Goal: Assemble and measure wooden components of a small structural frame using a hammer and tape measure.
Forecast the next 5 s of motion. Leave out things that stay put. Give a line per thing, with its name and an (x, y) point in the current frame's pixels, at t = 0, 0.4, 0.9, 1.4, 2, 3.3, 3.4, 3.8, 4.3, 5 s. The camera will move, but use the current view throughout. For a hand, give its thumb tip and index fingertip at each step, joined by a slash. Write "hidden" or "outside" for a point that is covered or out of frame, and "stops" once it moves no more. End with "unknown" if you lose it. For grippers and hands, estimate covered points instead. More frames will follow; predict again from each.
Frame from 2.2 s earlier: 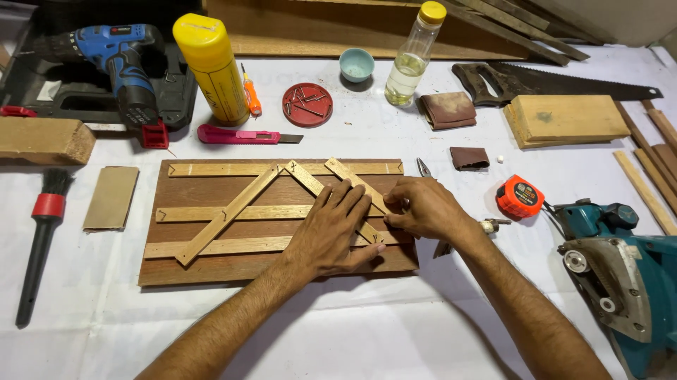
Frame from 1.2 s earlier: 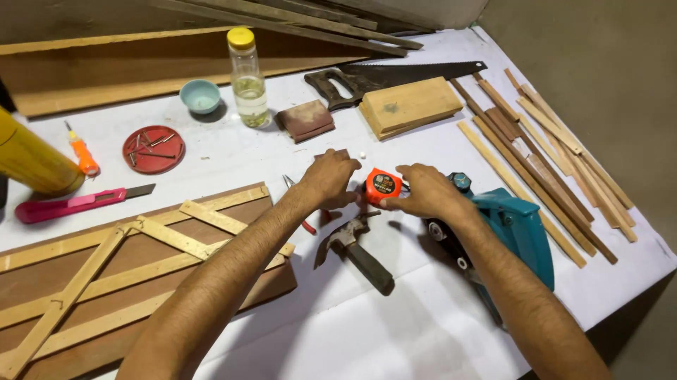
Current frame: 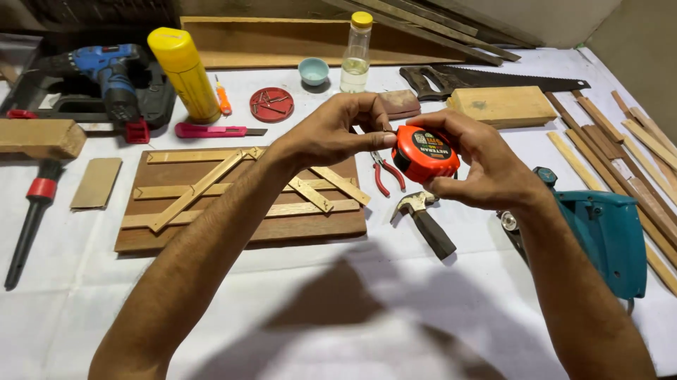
orange tape measure: (425, 153) (344, 168) (358, 112) (347, 116) (351, 130) (456, 164) stops
short light wooden strip: (336, 180) (336, 180) (336, 180) (336, 180) (336, 180) (336, 180) (319, 175) (319, 179) (317, 174) (312, 161)
left hand: (391, 146)/(384, 136) (316, 161)/(305, 157) (277, 167)/(273, 167) (279, 164)/(276, 166) (299, 140)/(297, 137) (307, 178)/(303, 165) (300, 187)/(296, 167) (299, 196)/(296, 168) (301, 192)/(298, 164) (278, 155)/(278, 128)
right hand: (434, 183)/(412, 127) (321, 201)/(322, 154) (352, 133)/(343, 105) (337, 136)/(336, 111) (341, 155)/(337, 109) (336, 167)/(334, 159) (324, 173)/(324, 163) (318, 184)/(318, 176) (321, 180)/(322, 176) (318, 150)/(321, 132)

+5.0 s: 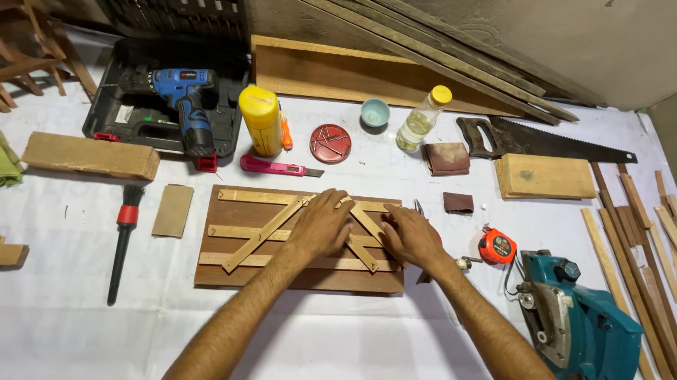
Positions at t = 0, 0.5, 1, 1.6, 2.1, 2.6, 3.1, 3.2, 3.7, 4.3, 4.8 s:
claw hammer: (461, 266) (461, 266) (461, 266) (461, 266) (461, 266) (461, 266) (456, 268) (461, 263) (449, 189) (375, 180) (371, 180)
short light wooden strip: (373, 229) (372, 226) (372, 226) (372, 226) (372, 226) (372, 226) (372, 226) (372, 226) (372, 226) (350, 208) (348, 208)
small metal nail: hidden hidden hidden (322, 142) (358, 159) (423, 220) (440, 249) (431, 247) (332, 206) (330, 195) (334, 192)
left hand: (351, 231)/(353, 205) (317, 178)/(314, 157) (310, 174)/(309, 153) (310, 170)/(311, 148) (353, 162)/(352, 156) (411, 204)/(416, 199) (435, 228)/(440, 223) (426, 228)/(428, 222) (333, 193)/(331, 189) (331, 185)/(331, 182) (336, 185)/(335, 181)
right hand: (384, 226)/(387, 206) (333, 157)/(333, 153) (315, 148)/(316, 138) (326, 148)/(331, 147) (364, 155)/(367, 153) (425, 211)/(429, 201) (445, 293)/(466, 271) (454, 285)/(466, 271) (431, 214)/(433, 217) (355, 191)/(357, 199) (350, 193)/(354, 193)

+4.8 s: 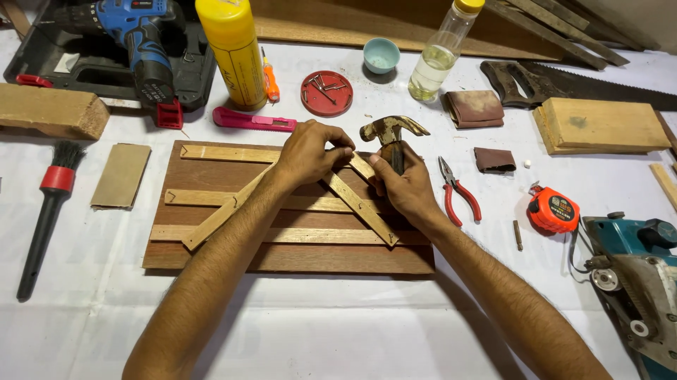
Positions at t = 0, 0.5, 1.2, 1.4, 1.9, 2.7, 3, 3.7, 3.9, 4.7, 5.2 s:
orange tape measure: (553, 210) (553, 210) (553, 210) (553, 210) (553, 210) (553, 210) (553, 210) (553, 210) (553, 210) (541, 206) (461, 183)
claw hammer: (392, 151) (395, 151) (402, 137) (394, 130) (383, 149) (386, 152) (389, 157) (513, 226) (504, 257) (504, 274) (504, 274)
short light wooden strip: (370, 176) (372, 176) (404, 210) stops
small metal nail: (352, 152) (355, 153) (356, 161) (356, 160) (353, 162) (358, 164) stops
left hand: (351, 151)/(350, 147) (353, 154)/(349, 151) (354, 159)/(352, 153) (354, 162)/(351, 155) (351, 162)/(350, 155) (353, 162)/(350, 155) (354, 163)/(351, 158) (447, 211)/(448, 193) (476, 237)/(480, 224) (468, 247)/(475, 227) (390, 194)/(386, 185)
right hand: (372, 158)/(376, 161) (375, 160)/(378, 164) (386, 141)/(392, 156) (382, 137)/(390, 146) (374, 160)/(384, 160) (377, 167)/(387, 163) (381, 168)/(394, 170) (508, 241)/(521, 226) (502, 274)/(516, 257) (519, 217)/(551, 192) (453, 191)/(443, 172)

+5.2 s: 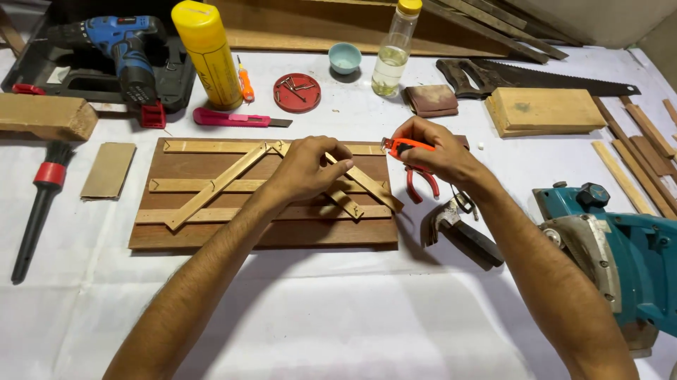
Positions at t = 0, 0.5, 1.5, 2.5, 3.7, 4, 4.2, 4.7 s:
orange tape measure: (409, 149) (382, 171) (411, 140) (482, 174) (497, 194) stops
short light wooden strip: (366, 183) (366, 183) (366, 183) (366, 183) (351, 181) stops
left hand: (350, 163)/(347, 157) (363, 180)/(361, 172) (346, 190)/(340, 182) (460, 178)/(466, 158) (340, 222)/(329, 193) stops
right hand: (403, 157)/(397, 144) (378, 193)/(372, 168) (402, 166)/(399, 139) (461, 187)/(475, 149) (367, 204)/(365, 182) (368, 203)/(365, 183) (369, 205)/(367, 183) (372, 199)/(373, 198)

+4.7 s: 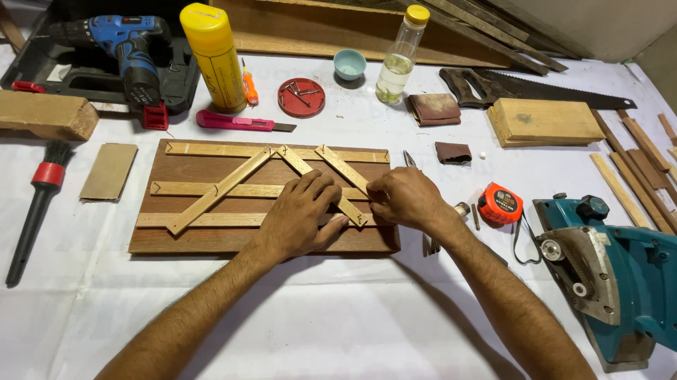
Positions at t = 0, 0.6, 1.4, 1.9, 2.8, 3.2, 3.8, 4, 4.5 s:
claw hammer: (462, 224) (462, 224) (462, 224) (462, 224) (462, 227) (490, 189) (413, 179) (404, 180) (429, 173)
short light wooden strip: (358, 182) (358, 179) (362, 186) (367, 185) (445, 199) (445, 199) (378, 168) (372, 165) (370, 174)
left hand: (347, 222)/(334, 196) (349, 222)/(336, 193) (348, 226)/(337, 201) (344, 224)/(333, 199) (439, 235)/(436, 215) (398, 193)/(395, 177) (353, 189)/(356, 176) stops
right hand: (377, 202)/(378, 201) (379, 201)/(379, 201) (380, 206)/(374, 196) (376, 209)/(370, 197) (459, 247)/(464, 222) (473, 206)/(478, 203) (405, 192)/(406, 178) (397, 192)/(399, 181) (419, 183)/(427, 169)

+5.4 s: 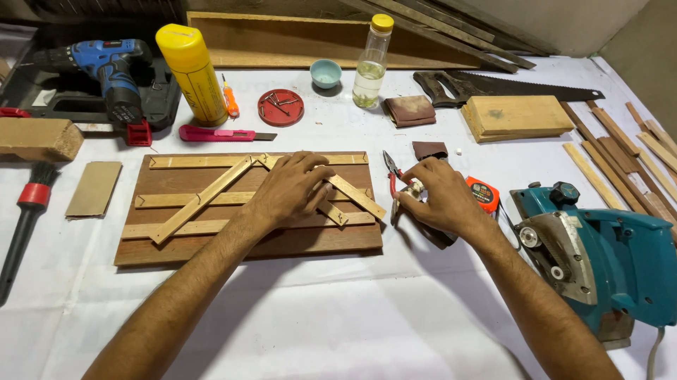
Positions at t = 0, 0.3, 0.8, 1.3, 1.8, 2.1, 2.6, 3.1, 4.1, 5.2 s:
small folded sandpaper: (429, 150) (429, 150) (429, 150) (425, 145) (421, 108) (398, 99) (284, 103) (151, 110) (7, 144) (111, 130)
left hand: (328, 189)/(329, 175) (340, 172)/(339, 163) (407, 162)/(404, 153) (416, 156)/(410, 139) (416, 111)/(406, 75) (393, 122)/(382, 87) (267, 100)/(269, 98) (119, 104)/(98, 72) outside (79, 139)/(101, 125)
right hand: (398, 197)/(407, 183) (420, 164)/(429, 153) (446, 154)/(451, 146) (426, 155)/(430, 138) (424, 115)/(422, 103) (396, 115)/(391, 87) (300, 115)/(293, 95) (193, 112)/(192, 113) (44, 175)/(37, 116) (134, 116)/(137, 118)

